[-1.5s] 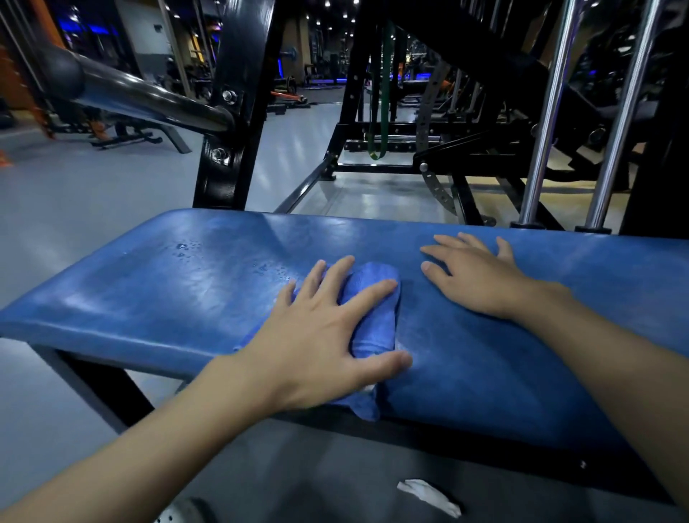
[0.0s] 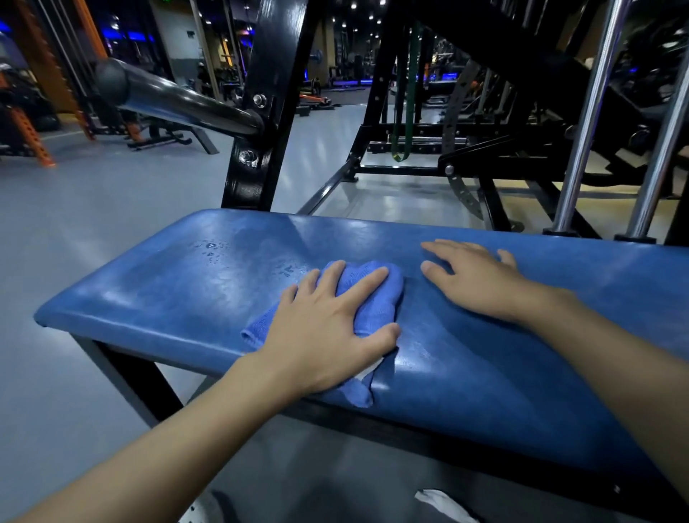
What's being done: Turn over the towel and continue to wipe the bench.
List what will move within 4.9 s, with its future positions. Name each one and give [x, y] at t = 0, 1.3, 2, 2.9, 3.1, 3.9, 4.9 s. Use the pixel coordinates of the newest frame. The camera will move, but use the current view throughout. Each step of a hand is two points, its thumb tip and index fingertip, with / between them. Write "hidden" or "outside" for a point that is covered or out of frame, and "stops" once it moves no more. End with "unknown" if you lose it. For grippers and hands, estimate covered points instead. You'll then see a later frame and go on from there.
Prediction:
blue towel: [361, 315] [339, 310] [358, 226] [330, 274] [345, 235] [312, 292] [333, 242]
left hand: [394, 327]/[385, 264] [360, 324]/[366, 268] [378, 226]/[375, 202] [349, 273]/[353, 236] [358, 237]/[359, 210] [328, 297]/[339, 252] [347, 244]/[352, 214]
right hand: [424, 262]/[422, 244] [396, 270]/[398, 246] [394, 272]/[391, 251] [383, 270]/[388, 250] [382, 270]/[388, 250] [383, 272]/[390, 252] [367, 270]/[373, 248]

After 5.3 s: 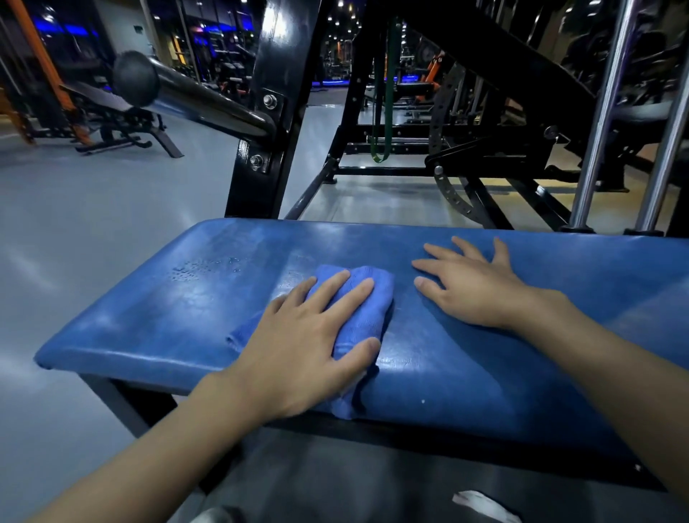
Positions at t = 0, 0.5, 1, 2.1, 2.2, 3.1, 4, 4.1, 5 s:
blue towel: [350, 328] [361, 234] [357, 260] [353, 231] [352, 239] [340, 235] [304, 302] [310, 280] [285, 320]
left hand: [373, 340]/[369, 277] [376, 236]/[372, 208] [374, 265]/[372, 231] [369, 236]/[367, 209] [365, 244]/[365, 217] [354, 241]/[350, 212] [322, 307]/[327, 258] [326, 282]/[328, 242] [302, 328]/[307, 277]
right hand: [416, 272]/[411, 255] [402, 277]/[398, 252] [401, 276]/[400, 252] [395, 278]/[397, 253] [394, 278]/[397, 254] [383, 274]/[384, 252] [369, 269]/[372, 243] [363, 272]/[366, 248] [362, 272]/[368, 251]

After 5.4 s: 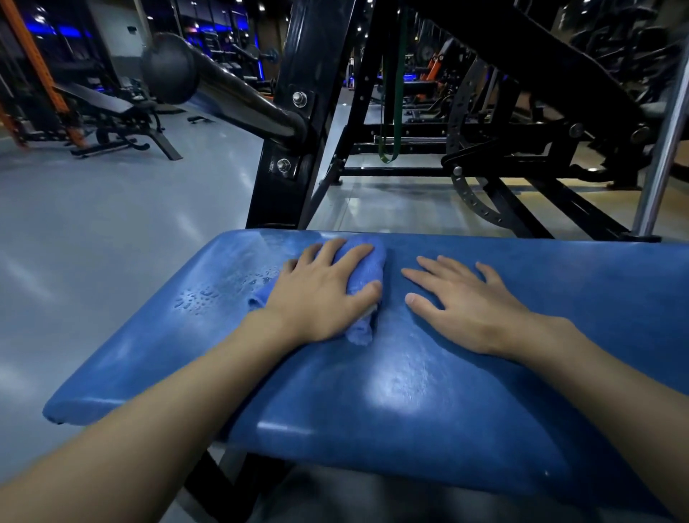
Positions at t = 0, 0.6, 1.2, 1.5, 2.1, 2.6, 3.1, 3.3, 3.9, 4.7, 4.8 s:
blue towel: [353, 280] [346, 282] [333, 303] [341, 239] [301, 354] [318, 263] [305, 276] [270, 341] [297, 242] [222, 354] [232, 334]
left hand: [375, 284]/[366, 246] [368, 289]/[360, 252] [357, 307]/[351, 259] [362, 242]/[353, 217] [324, 366]/[327, 306] [335, 267]/[333, 235] [322, 281]/[323, 245] [291, 351]/[298, 290] [314, 244]/[312, 222] [241, 359]/[260, 296] [250, 335]/[268, 281]
right hand: [409, 292]/[402, 265] [410, 293]/[403, 264] [383, 291]/[380, 264] [384, 290]/[380, 263] [384, 293]/[382, 267] [362, 286]/[362, 261] [361, 287]/[362, 261] [363, 288]/[364, 264] [331, 284]/[332, 258] [329, 285]/[332, 263] [318, 274]/[320, 250]

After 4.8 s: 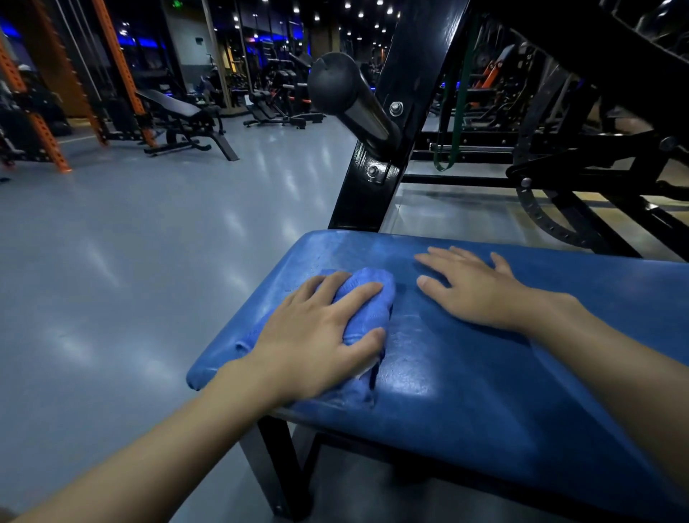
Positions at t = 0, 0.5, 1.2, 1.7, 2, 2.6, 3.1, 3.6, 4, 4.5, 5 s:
blue towel: [352, 327] [370, 237] [331, 324] [347, 237] [321, 283] [316, 267] [351, 243] [428, 253] [482, 258] [582, 266] outside
left hand: [378, 329]/[379, 281] [386, 240]/[381, 229] [354, 327]/[356, 277] [363, 240]/[359, 218] [344, 286]/[342, 252] [335, 268]/[334, 239] [365, 243]/[363, 220] [449, 253]/[433, 229] [505, 261]/[492, 232] [613, 271]/[587, 239] outside
right hand: [420, 277]/[415, 254] [407, 281]/[405, 260] [398, 266]/[392, 251] [381, 276]/[379, 255] [383, 276]/[380, 257] [391, 276]/[393, 253] [429, 259]/[423, 243] [529, 288]/[513, 264] [535, 288]/[520, 263] [674, 293]/[653, 269] outside

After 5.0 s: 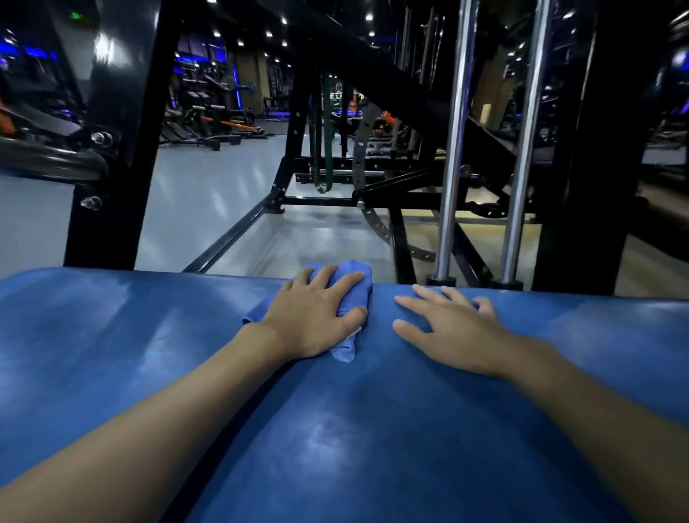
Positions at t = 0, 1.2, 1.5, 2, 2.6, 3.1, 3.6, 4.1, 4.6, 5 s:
blue towel: [343, 303] [449, 306] [543, 311] [651, 315] outside outside outside [651, 350] [544, 347] [535, 345]
left hand: [361, 307]/[361, 272] [417, 315]/[409, 287] [467, 325]/[457, 303] [622, 361]/[598, 321] outside/[654, 346] outside/[653, 344] [611, 382]/[579, 332] [544, 375]/[530, 330] [424, 376]/[426, 330] [418, 374]/[420, 328]
right hand: [398, 317]/[398, 291] [432, 306]/[434, 282] [543, 311]/[535, 293] [655, 311]/[632, 288] outside outside outside [634, 354]/[628, 324] [523, 351]/[529, 320] [515, 349]/[524, 321]

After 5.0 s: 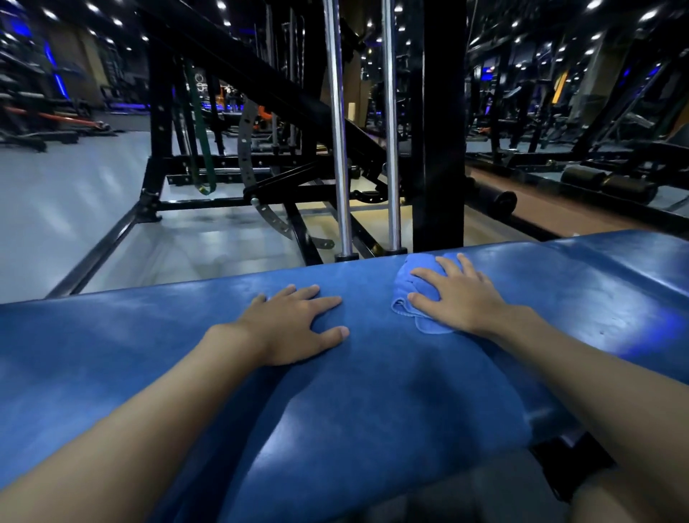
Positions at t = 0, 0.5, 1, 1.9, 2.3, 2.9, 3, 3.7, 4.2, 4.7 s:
blue towel: [423, 289] [364, 299] [262, 312] outside outside outside outside outside outside outside
left hand: [347, 328]/[341, 295] [261, 342]/[267, 305] [121, 374]/[143, 329] outside outside outside outside outside outside outside
right hand: [411, 294]/[413, 274] [350, 304]/[352, 281] [242, 321]/[249, 292] outside outside outside outside outside outside outside

